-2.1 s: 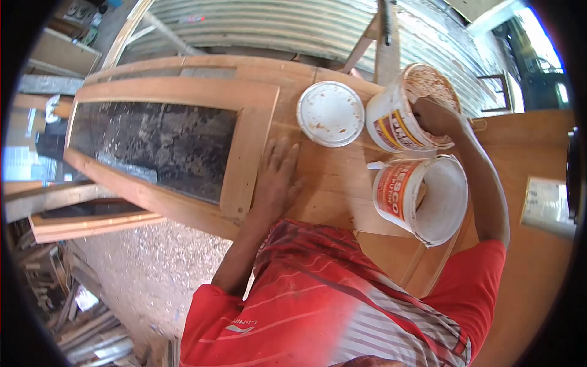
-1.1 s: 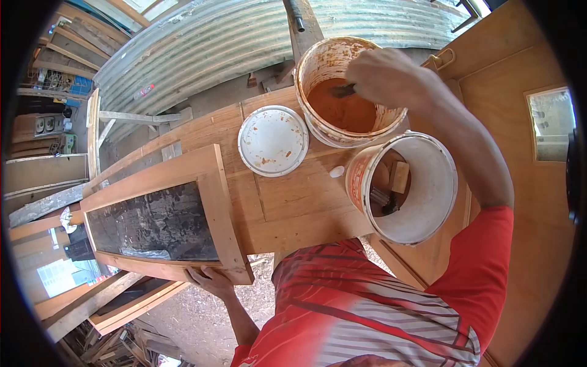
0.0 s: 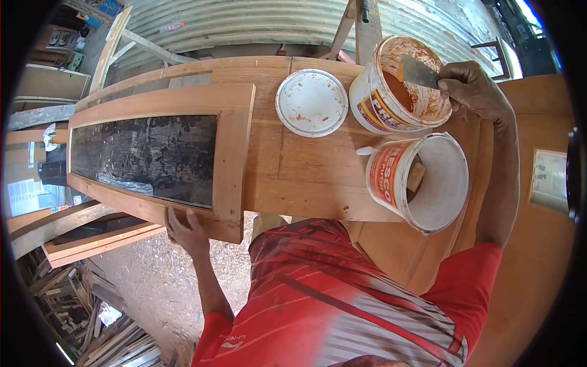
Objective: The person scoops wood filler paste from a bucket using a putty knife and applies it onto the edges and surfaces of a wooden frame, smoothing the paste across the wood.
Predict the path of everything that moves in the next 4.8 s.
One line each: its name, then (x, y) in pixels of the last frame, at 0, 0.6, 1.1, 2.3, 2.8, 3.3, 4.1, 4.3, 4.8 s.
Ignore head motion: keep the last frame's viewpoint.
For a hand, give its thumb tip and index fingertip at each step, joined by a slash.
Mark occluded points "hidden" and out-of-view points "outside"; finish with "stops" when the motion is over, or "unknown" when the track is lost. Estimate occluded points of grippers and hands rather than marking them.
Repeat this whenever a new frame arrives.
putty knife: (426, 75) (278, 214) (222, 239) (196, 231) (216, 234) (214, 235) (221, 240) (227, 234) (209, 232)
left hand: (188, 210)/(170, 205) (219, 266)/(217, 257) (187, 257)/(179, 247) (156, 213)/(155, 209) (157, 212)/(156, 207) stops
right hand: (437, 82)/(440, 90) (289, 228)/(283, 212) (233, 254)/(225, 235) (197, 250)/(199, 234) (211, 251)/(220, 240) (214, 250)/(216, 237) (220, 254)/(225, 241) (225, 249)/(231, 238) (208, 249)/(214, 239)

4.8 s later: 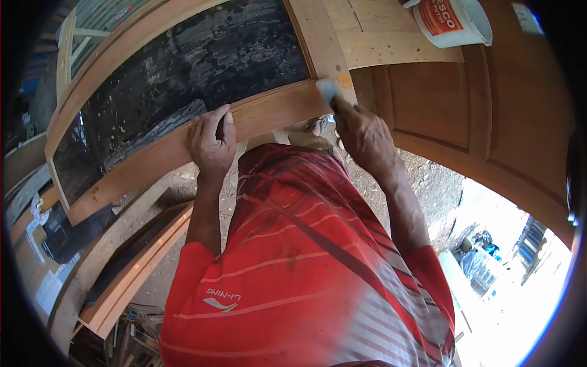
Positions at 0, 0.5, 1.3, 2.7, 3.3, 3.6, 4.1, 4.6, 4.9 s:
putty knife: (329, 94) (324, 103) (332, 95) (352, 123) (352, 97) (341, 107) (342, 90) (344, 79) (352, 84)
wooden frame with dark glass pane: (172, 83) (169, 87) (192, 75) (171, 87) (175, 79) (164, 85) (159, 86) (177, 75) (186, 77)
left hand: (228, 115)/(226, 107) (227, 118)/(227, 109) (230, 117)/(229, 109) (262, 133)/(256, 91) (264, 132)/(257, 92) (263, 133)/(255, 94) (269, 133)/(253, 92) (251, 104)/(227, 88) (242, 99)/(223, 91)
right hand: (337, 117)/(337, 103) (334, 127)/(332, 108) (338, 124)/(338, 109) (357, 138)/(352, 135) (358, 119)/(358, 103) (349, 128)/(349, 111) (358, 111)/(355, 93) (367, 96)/(355, 79) (376, 96)/(362, 80)

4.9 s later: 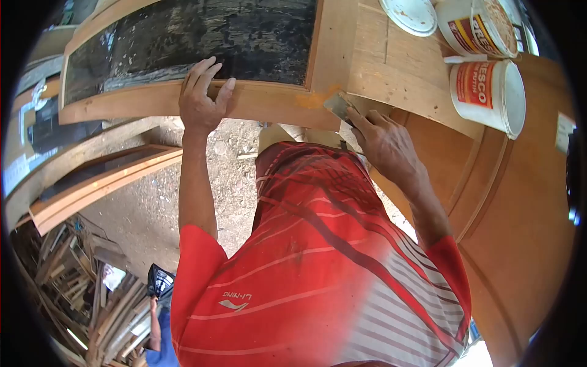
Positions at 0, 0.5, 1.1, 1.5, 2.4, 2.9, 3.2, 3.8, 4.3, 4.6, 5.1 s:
putty knife: (340, 109) (343, 119) (314, 120) (316, 157) (324, 127) (359, 71) (349, 66) (348, 70) (523, 41) hidden hidden
wooden frame with dark glass pane: (188, 41) (185, 43) (174, 43) (178, 40) (170, 43) (181, 38) (190, 34) (181, 36) (180, 34) (159, 48) (142, 43)
left hand: (232, 79)/(220, 65) (223, 79)/(217, 70) (226, 85)/(222, 71) (225, 90)/(221, 77) (225, 86)/(221, 72) (223, 77)/(217, 66) (219, 75)/(215, 65) (218, 76)/(215, 68) (204, 77)/(197, 67) (189, 63)/(191, 68) (193, 64)/(190, 74)
right hand: (360, 131)/(352, 110) (356, 138)/(352, 116) (312, 143)/(322, 118) (312, 177)/(317, 162) (322, 148)/(323, 137) (368, 89)/(365, 74) (370, 95)/(361, 68) (366, 94)/(358, 69) (527, 52)/(523, 36) (493, 12)/(485, 4) outside

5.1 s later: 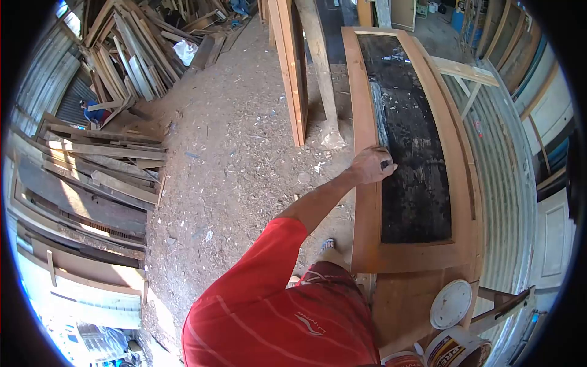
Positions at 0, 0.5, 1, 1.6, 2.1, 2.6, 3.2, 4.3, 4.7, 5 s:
putty knife: hidden hidden hidden hidden outside (478, 354) (428, 267) (414, 267) (414, 265) (416, 258)
wooden frame with dark glass pane: (411, 128) (410, 129) (408, 129) (407, 128) (415, 158) (413, 156) (412, 161) (412, 168) (400, 121) (398, 120)
right hand: (487, 330)/(487, 326) (488, 324)/(488, 322) (489, 321)/(488, 322) (486, 327)/(484, 331) outside (473, 359)/(472, 357) (423, 277)/(430, 270) (409, 284)/(418, 272) (409, 277)/(418, 264) (410, 271)/(418, 262)

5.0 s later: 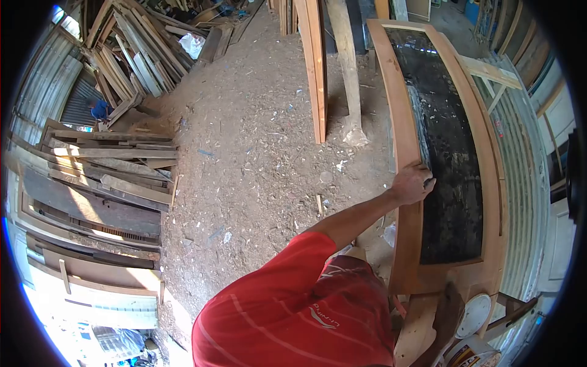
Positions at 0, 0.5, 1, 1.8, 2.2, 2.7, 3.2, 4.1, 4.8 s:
putty knife: (450, 280) (450, 284) (416, 301) (423, 281) (422, 281) (425, 280) (410, 287) outside hidden
wooden frame with dark glass pane: (445, 138) (450, 165) (446, 191) (450, 195) (446, 198) (447, 201) (448, 196) (443, 161) (448, 158)
left hand: (433, 181)/(428, 181) (428, 176)/(422, 164) (400, 237)/(406, 240) (409, 250)/(408, 247) (408, 251)/(408, 246) (408, 251)/(408, 247) (409, 245)/(406, 240) (407, 197)/(400, 193) (469, 291)/(484, 272)
right hand: (445, 294)/(452, 283) (438, 300)/(444, 291) (402, 311)/(421, 300) (421, 295)/(428, 281) (431, 296)/(429, 279) (428, 295)/(432, 279) (404, 298)/(414, 286) outside (486, 337)/(482, 344)

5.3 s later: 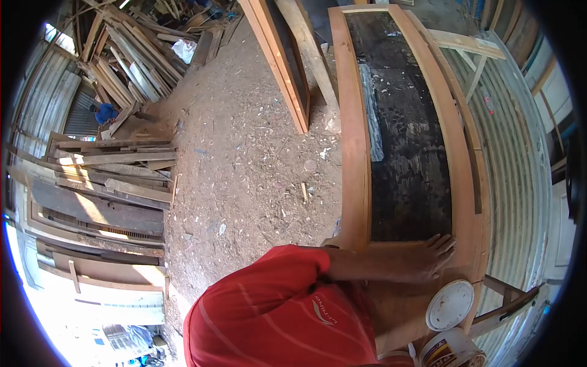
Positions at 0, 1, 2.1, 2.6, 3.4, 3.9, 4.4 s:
putty knife: hidden outside hidden outside (462, 342) (450, 246) (448, 241)
wooden frame with dark glass pane: (404, 119) (404, 119) (412, 143) (419, 144) (421, 145) (408, 130) (411, 121)
left hand: (437, 274)/(453, 247) (440, 288)/(467, 264) (423, 264)/(434, 248) (427, 261)/(435, 248) (448, 252)/(461, 237) (444, 154)/(450, 134) (444, 154)/(450, 133)
right hand: (479, 320)/(476, 328) outside (450, 362)/(447, 365) outside (446, 355)/(455, 347) (441, 251)/(454, 247) (438, 239)/(444, 243)

